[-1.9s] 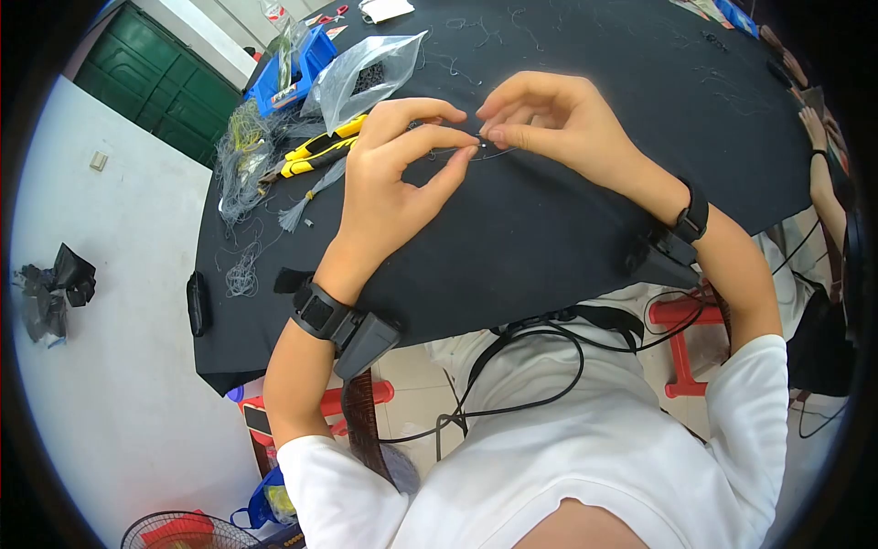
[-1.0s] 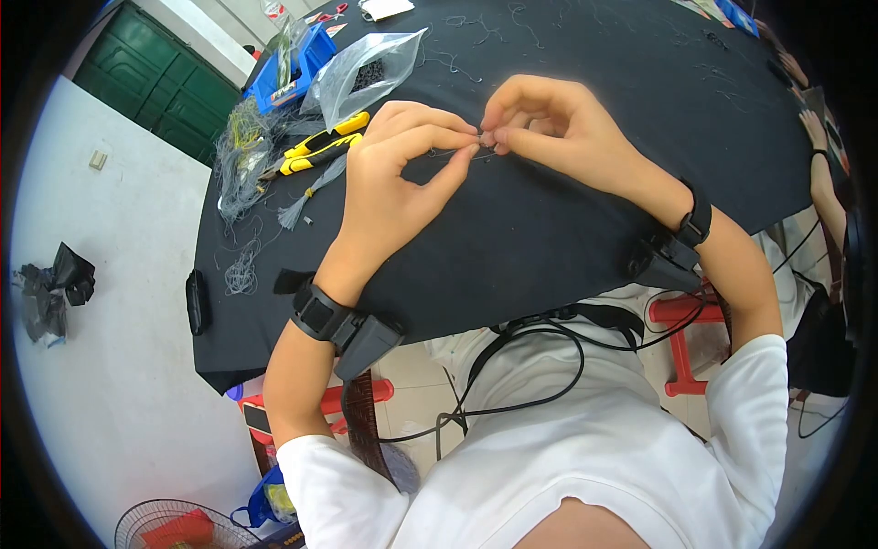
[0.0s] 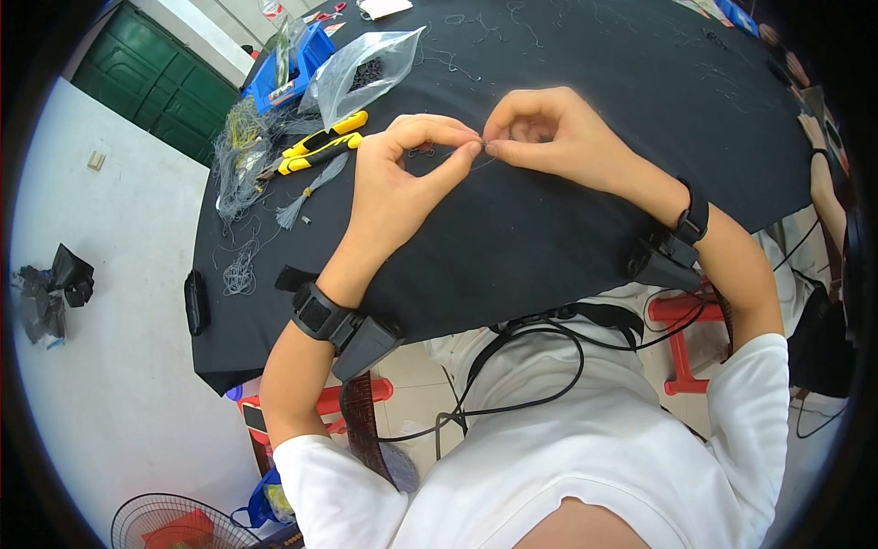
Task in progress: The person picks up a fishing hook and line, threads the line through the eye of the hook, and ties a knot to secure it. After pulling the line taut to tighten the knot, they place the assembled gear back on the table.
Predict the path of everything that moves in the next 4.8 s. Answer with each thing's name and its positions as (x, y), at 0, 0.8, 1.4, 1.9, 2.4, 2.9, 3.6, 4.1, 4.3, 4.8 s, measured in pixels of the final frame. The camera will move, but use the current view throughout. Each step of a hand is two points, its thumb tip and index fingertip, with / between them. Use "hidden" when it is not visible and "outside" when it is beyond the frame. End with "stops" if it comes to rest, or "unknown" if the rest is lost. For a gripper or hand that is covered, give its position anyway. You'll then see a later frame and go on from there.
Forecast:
grey fishing line: (486, 163) (483, 161) (482, 154) (477, 136) (479, 137) (491, 129) (486, 141) (471, 149) (470, 146) (487, 124)
small metal fishing hook: (483, 141) (483, 140) (467, 128) (461, 126) (468, 134) (490, 148) (480, 133) (463, 118) (465, 119) (507, 155)
right hand: (496, 149)/(490, 147) (498, 151)/(501, 150) (496, 138)/(499, 138) (498, 154)/(505, 150) (502, 147)/(501, 139) (505, 122)/(505, 117) (492, 156)/(490, 161) (491, 180)/(492, 177) (495, 174)/(493, 162) (506, 120)/(498, 101)

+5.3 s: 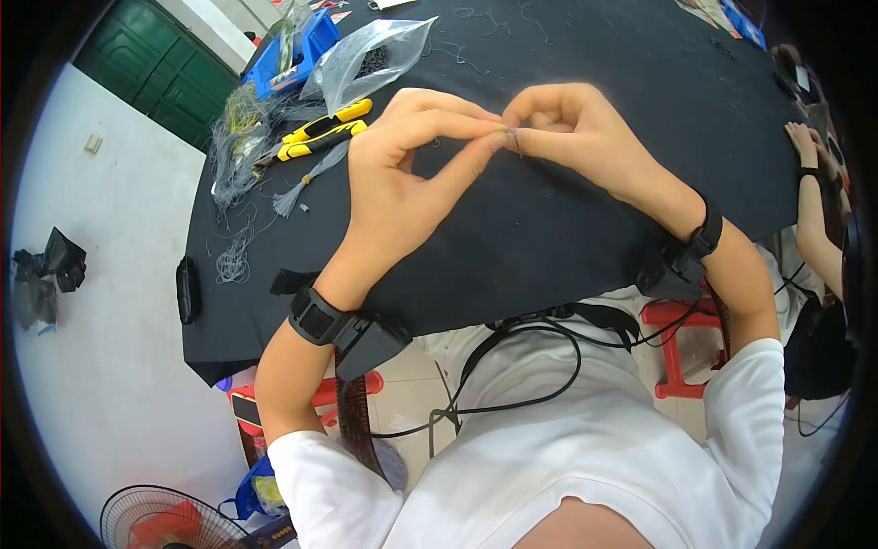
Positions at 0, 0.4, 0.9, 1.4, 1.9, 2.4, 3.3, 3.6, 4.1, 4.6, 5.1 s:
grey fishing line: (516, 139) (486, 146) (515, 114) (518, 130) (490, 144) (510, 126) (488, 148) (497, 132) (515, 135) (488, 145) (511, 117)
small metal fishing hook: (512, 133) (485, 113) (518, 146) (523, 147) (485, 114) (520, 158) (489, 122) (495, 132) (521, 148) (486, 119) (511, 143)
left hand: (486, 147)/(492, 129) (467, 127)/(468, 113) (493, 154)/(499, 140) (492, 156)/(502, 140) (469, 129)/(469, 116) (495, 163)/(501, 150) (467, 132)/(471, 117) (478, 141)/(480, 130) (494, 157)/(504, 141) (467, 132)/(474, 116) (489, 149)/(497, 137)
right hand: (509, 140)/(508, 139) (504, 176)/(512, 169) (529, 104)/(530, 85) (520, 117)/(523, 111) (504, 174)/(514, 170) (518, 116)/(519, 98) (499, 180)/(505, 177) (514, 151)/(512, 136) (512, 123)/(512, 121) (503, 172)/(510, 169) (521, 104)/(524, 94)

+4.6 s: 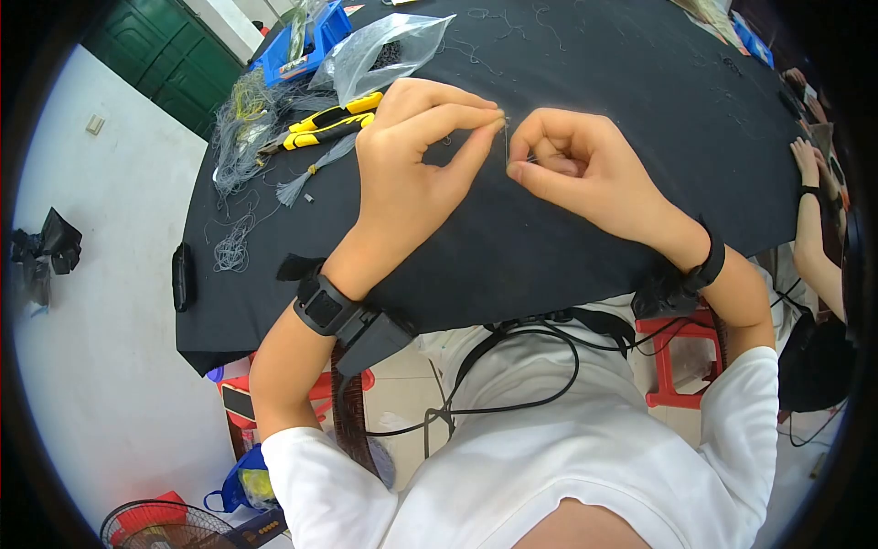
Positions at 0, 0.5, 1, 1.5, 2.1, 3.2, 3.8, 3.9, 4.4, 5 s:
grey fishing line: (506, 145) (531, 119) (525, 140) (515, 131) (525, 126) (495, 140) (504, 150) (514, 165) (515, 165) (452, 112)
small metal fishing hook: (506, 119) (529, 145) (525, 136) (513, 130) (528, 137) (489, 104) (502, 115) (503, 118) (502, 123) (398, 74)
left hand: (486, 131)/(495, 116) (507, 149)/(516, 137) (500, 142)/(511, 128) (497, 137)/(501, 126) (500, 146)/(513, 129) (476, 112)/(477, 98) (488, 126)/(491, 110) (487, 127)/(491, 112) (488, 133)/(486, 117) (393, 80)/(381, 73)
right hand: (520, 173)/(526, 170) (542, 107)/(545, 97) (517, 140)/(515, 144) (528, 144)/(531, 136) (529, 115)/(525, 115) (513, 160)/(504, 165) (521, 130)/(499, 137) (519, 134)/(501, 138) (518, 144)/(513, 143) (517, 162)/(520, 171)

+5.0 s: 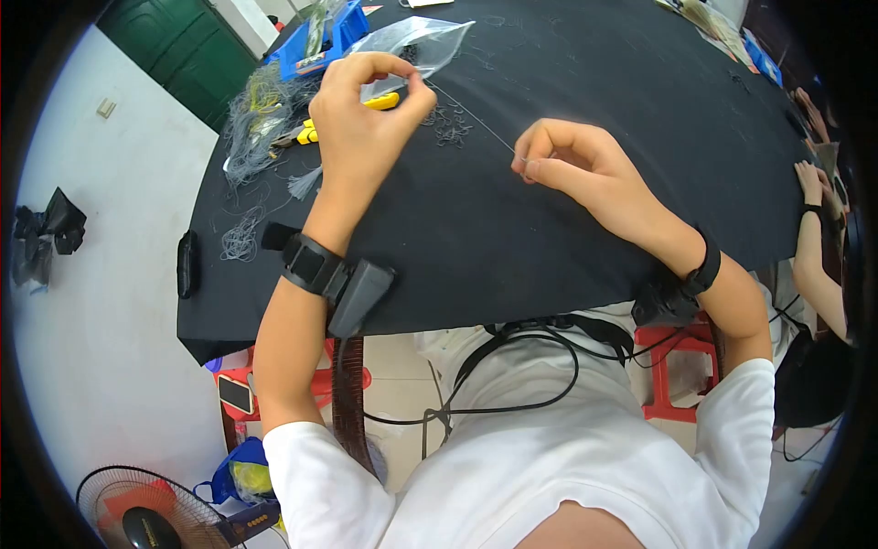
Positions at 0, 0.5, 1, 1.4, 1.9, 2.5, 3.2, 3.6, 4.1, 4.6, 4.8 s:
grey fishing line: (471, 115) (430, 119) (406, 116) (524, 126) (519, 161) (531, 152) (529, 134) (525, 133) (511, 109) (531, 53) (668, 65)
small metal fishing hook: (420, 75) (317, 72) (303, 66) (472, 83) (527, 133) (532, 148) (537, 136) (533, 136) (541, 123) (609, 177) (634, 200)
left hand: (414, 82)/(403, 73) (306, 71)/(291, 73) (299, 66)/(295, 66) (453, 92)/(456, 75) (502, 139)/(514, 123) (514, 156)/(528, 132) (500, 139)/(514, 121) (502, 137)/(505, 121) (476, 109)/(477, 94) (445, 92)/(449, 76) (513, 143)/(521, 134)
right hand: (530, 167)/(532, 176) (538, 182)/(545, 193) (549, 132)/(547, 146) (571, 89)/(553, 92) (549, 146)/(530, 148) (542, 149)/(530, 153) (545, 134)/(546, 142) (543, 135)/(538, 140) (549, 126)/(550, 129) (625, 41)/(625, 41) (695, 55)/(696, 58)

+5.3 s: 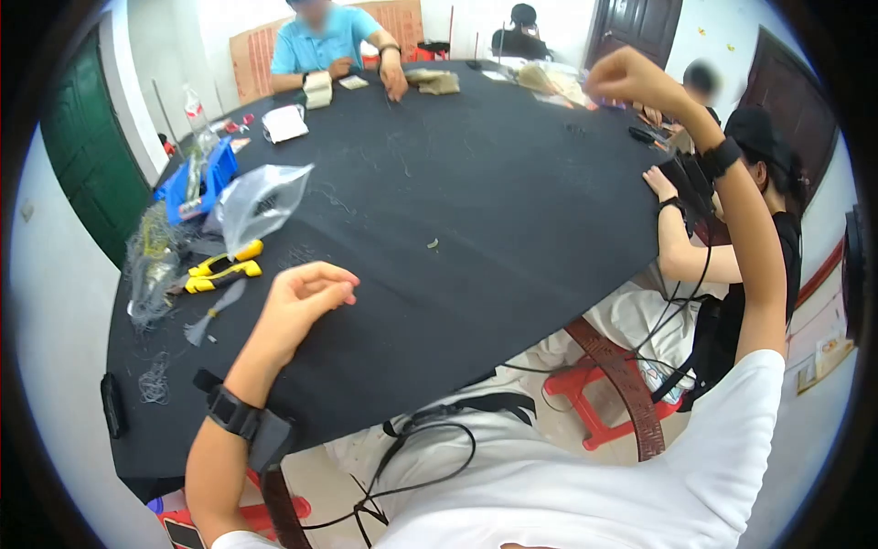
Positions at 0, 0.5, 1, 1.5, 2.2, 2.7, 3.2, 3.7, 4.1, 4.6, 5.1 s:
grey fishing line with attached hook: hidden hidden hidden hidden (568, 175) (589, 175) (381, 201) (323, 383) (319, 373) stops
small metal fishing hook: hidden hidden hidden hidden hidden hidden hidden hidden (310, 263) (312, 251) (357, 259)
left hand: (350, 286)/(354, 281) (341, 284)/(345, 283) (334, 286)/(342, 281) (338, 293)/(345, 287) (346, 294)/(348, 296) (354, 296)/(359, 296) (287, 245)/(296, 238) (297, 261)/(301, 253) (305, 269)/(301, 263) (299, 257)/(302, 246) (331, 267)/(340, 253)
right hand: (594, 93)/(590, 95) (527, 52)/(524, 51) (375, 51)/(376, 56) (486, 93)/(481, 91) (576, 177)/(573, 172) (574, 99)/(572, 95) outside (360, 249)/(362, 257) (362, 249)/(364, 256) (363, 253)/(365, 260) (360, 259)/(362, 263)

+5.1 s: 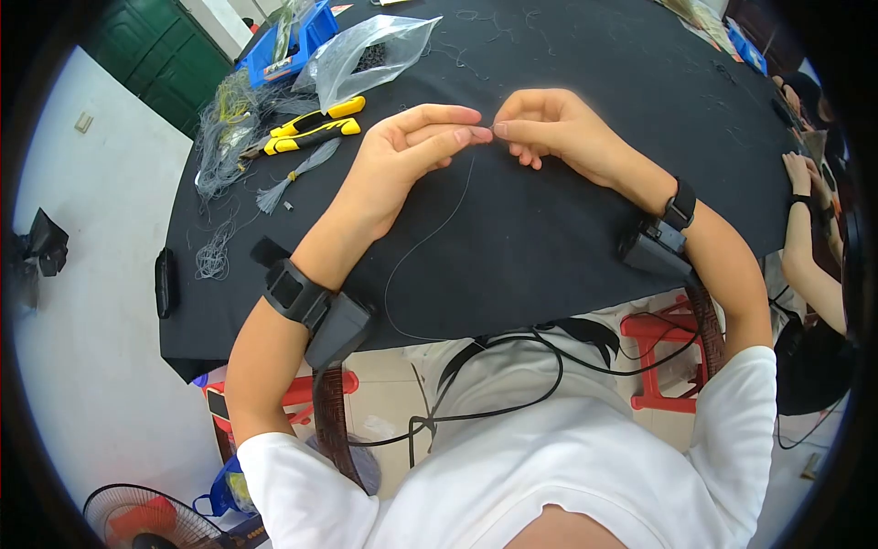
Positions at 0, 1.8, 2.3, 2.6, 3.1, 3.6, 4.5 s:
grey fishing line with attached hook: (413, 248) (367, 228) (367, 228) (367, 228) (367, 228) (367, 228) (421, 254)
small metal fishing hook: (487, 132) (490, 183) (490, 183) (490, 183) (490, 183) (483, 168) (496, 133)

